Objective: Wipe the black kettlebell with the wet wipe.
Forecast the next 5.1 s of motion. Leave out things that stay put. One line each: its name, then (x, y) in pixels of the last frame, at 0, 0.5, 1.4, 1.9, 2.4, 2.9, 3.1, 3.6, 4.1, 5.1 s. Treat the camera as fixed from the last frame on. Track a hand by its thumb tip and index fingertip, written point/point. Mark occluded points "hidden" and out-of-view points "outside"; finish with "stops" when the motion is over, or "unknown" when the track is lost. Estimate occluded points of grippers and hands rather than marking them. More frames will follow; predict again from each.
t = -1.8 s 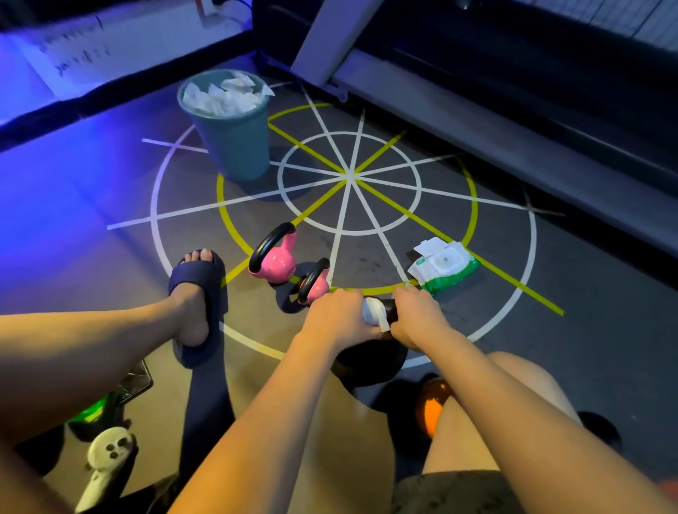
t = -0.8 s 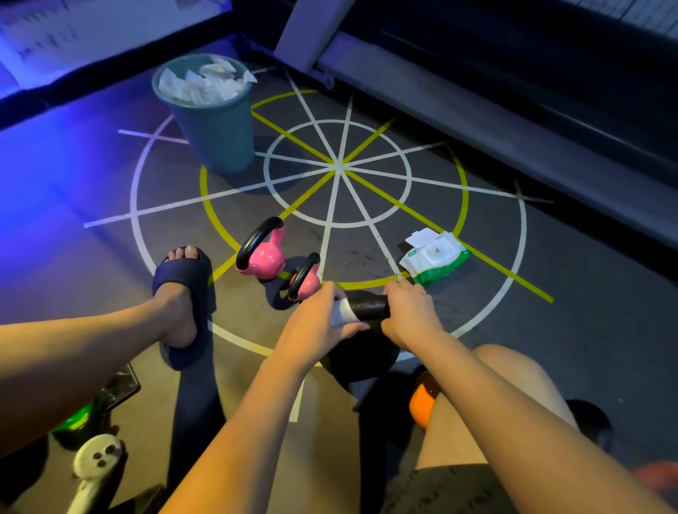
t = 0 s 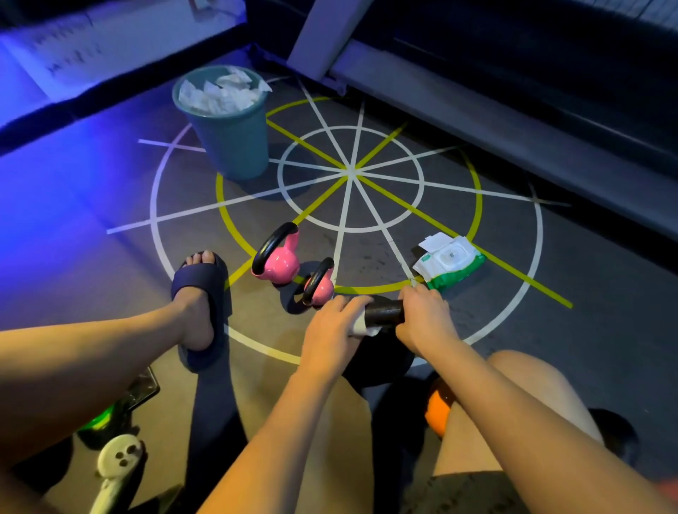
black kettlebell: (377, 349) (373, 344) (373, 345) (372, 346) (371, 346) (371, 342) (371, 340) (391, 331) (396, 321) (396, 310)
white wet wipe: (362, 323) (333, 333) (334, 341) (324, 336) (334, 345) (345, 264) (373, 292) (368, 304) (380, 297) (377, 288)
left hand: (370, 331)/(368, 297) (354, 333)/(339, 321) (348, 337)/(333, 317) (351, 334)/(330, 317) (341, 355)/(332, 326) (345, 272)/(350, 271) (370, 291)/(367, 305) (365, 307)/(374, 316) (382, 306)/(394, 313) (378, 291)/(389, 309)
right hand: (404, 323)/(400, 302) (402, 325)/(400, 303) (402, 323)/(400, 298) (403, 323)/(401, 298) (402, 323)/(401, 294) (429, 319)/(431, 317) (437, 281)/(420, 316) (383, 276)/(398, 283) (388, 272)/(403, 259) (431, 250)/(445, 258)

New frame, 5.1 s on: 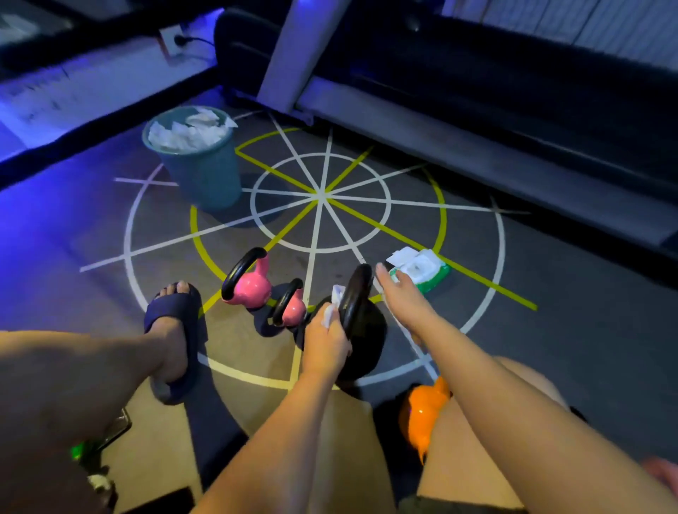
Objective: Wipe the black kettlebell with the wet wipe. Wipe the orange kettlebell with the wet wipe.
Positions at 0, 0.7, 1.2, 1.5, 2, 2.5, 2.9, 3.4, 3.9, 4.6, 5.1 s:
orange kettlebell: (426, 414) (426, 414) (432, 429) (424, 416) (410, 419) (400, 416) (387, 411) (395, 416) (405, 421) (406, 418) (409, 416)
white wet wipe: (334, 303) (498, 328) (532, 331) (584, 378) (520, 416) (488, 439) (429, 406) (435, 410) (454, 407) (459, 388) (462, 391)
left hand: (334, 306)/(347, 322) (490, 351)/(491, 322) (482, 405)/(452, 404) (466, 412)/(455, 400) (453, 415)/(441, 400) (424, 413)/(418, 407) (398, 405)/(402, 400) (409, 407)/(413, 403) (422, 414)/(423, 406) (436, 421)/(427, 396) (413, 423)/(414, 401)
right hand: (379, 263)/(398, 270) (490, 325)/(488, 345) (541, 340)/(533, 327) (595, 382)/(577, 384) (512, 410)/(527, 400) (496, 433)/(497, 425) (431, 406)/(425, 386) (441, 419)/(441, 396) (450, 431)/(452, 401) (465, 411)/(453, 382) (466, 420)/(460, 384)

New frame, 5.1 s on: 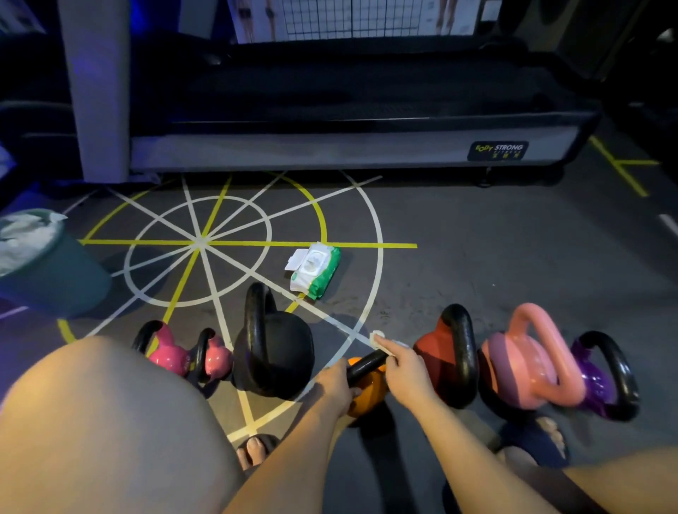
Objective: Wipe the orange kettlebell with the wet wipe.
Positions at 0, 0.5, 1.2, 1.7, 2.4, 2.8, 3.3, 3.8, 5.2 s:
orange kettlebell: (364, 386) (359, 388) (363, 387) (361, 386) (355, 392) (366, 383) (365, 383) (361, 385) (346, 383)
white wet wipe: (378, 339) (382, 344) (378, 340) (391, 346) (366, 358) (353, 365) (358, 362) (361, 357) (365, 346)
left hand: (357, 388)/(351, 370) (351, 371)/(355, 358) (360, 390)/(350, 373) (354, 396)/(338, 378) (337, 398)/(339, 380) (336, 395)/(337, 379) (340, 398)/(335, 379) (343, 409)/(333, 384) (321, 366)/(324, 340)
right hand: (391, 359)/(375, 335) (386, 368)/(366, 341) (388, 365)/(372, 335) (389, 369)/(367, 343) (361, 377)/(341, 363) (343, 393)/(321, 376) (351, 397)/(322, 375) (354, 395)/(328, 367) (349, 379)/(333, 361)

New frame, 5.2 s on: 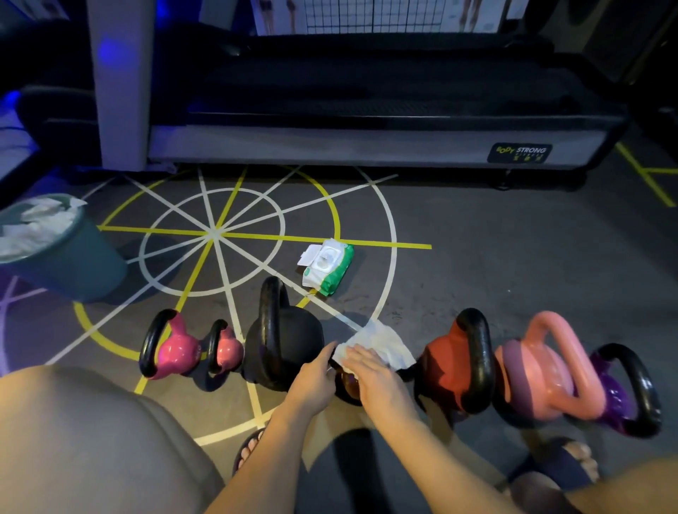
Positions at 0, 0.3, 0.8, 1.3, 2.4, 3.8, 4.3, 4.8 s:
orange kettlebell: (358, 383) (368, 378) (366, 379) (368, 380) (370, 376) stops
white wet wipe: (378, 346) (400, 351) (373, 341) hidden (351, 345) (331, 350) hidden hidden
left hand: (333, 364)/(337, 338) (334, 364)/(334, 338) (335, 359)/(347, 332) (330, 366)/(339, 339) (341, 345)/(344, 345) (331, 350)/(336, 346) (328, 375)/(332, 362) (332, 379)/(342, 371)
right hand: (361, 379)/(345, 359) (399, 375)/(387, 353) (388, 340)/(374, 327) (353, 364)/(345, 332) (381, 373)/(382, 342) (385, 366)/(379, 347) stops

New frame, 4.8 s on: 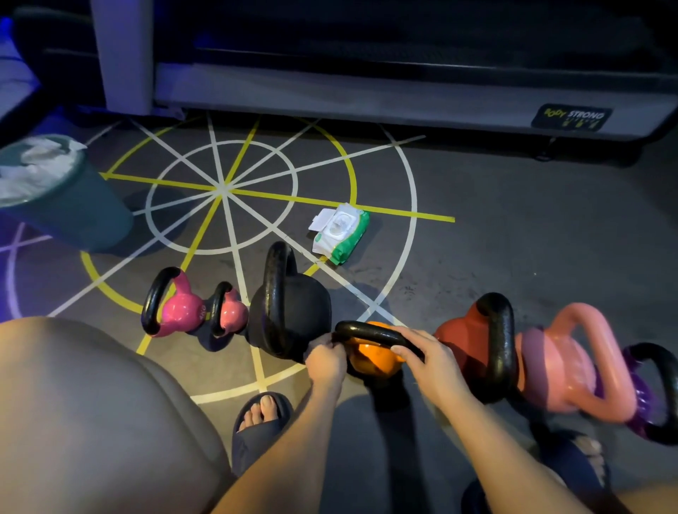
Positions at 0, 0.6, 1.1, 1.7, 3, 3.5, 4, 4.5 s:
orange kettlebell: (374, 352) (384, 358) (387, 358) (384, 353) (382, 345) (376, 352) (377, 350) (384, 354)
white wet wipe: hidden (373, 321) (364, 316) (398, 372) (374, 349) (399, 364) (384, 350) (379, 348)
left hand: (337, 353)/(348, 346) (369, 341)/(371, 324) (356, 331)/(359, 311) (389, 376)/(395, 365) (389, 369)/(403, 353) (408, 362)/(417, 364) (397, 362)/(399, 354) (381, 349)/(386, 339)
right hand: (395, 348)/(391, 328) (396, 350)/(390, 330) (432, 360)/(435, 325) (434, 364)/(425, 341) (431, 371)/(427, 336) (432, 373)/(425, 337) (431, 371)/(425, 337) (432, 364)/(423, 335)

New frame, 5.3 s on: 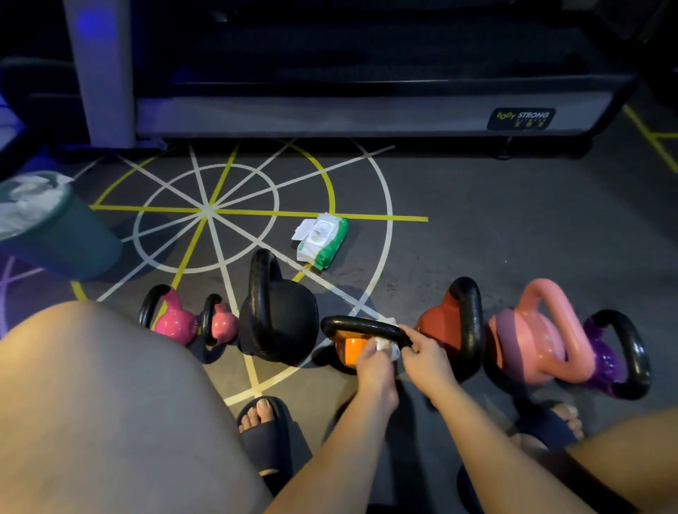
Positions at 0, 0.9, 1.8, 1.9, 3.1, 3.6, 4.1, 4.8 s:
orange kettlebell: (358, 343) (361, 341) (364, 339) (365, 339) (373, 333) (377, 331) stops
white wet wipe: (387, 343) (369, 342) (358, 336) (354, 337) (373, 337) (369, 354) (370, 356) (372, 361)
left hand: (392, 348)/(395, 333) (374, 353)/(371, 337) (334, 335)/(343, 309) (333, 332)/(342, 310) (371, 357)/(327, 322) (370, 357)/(331, 327) stops
right hand: (409, 350)/(398, 323) (414, 346)/(411, 337) (367, 336)/(361, 326) (360, 339)/(356, 332) (394, 330)/(380, 329) (371, 361)/(360, 361) (368, 358)/(363, 361) (373, 364)/(362, 356)

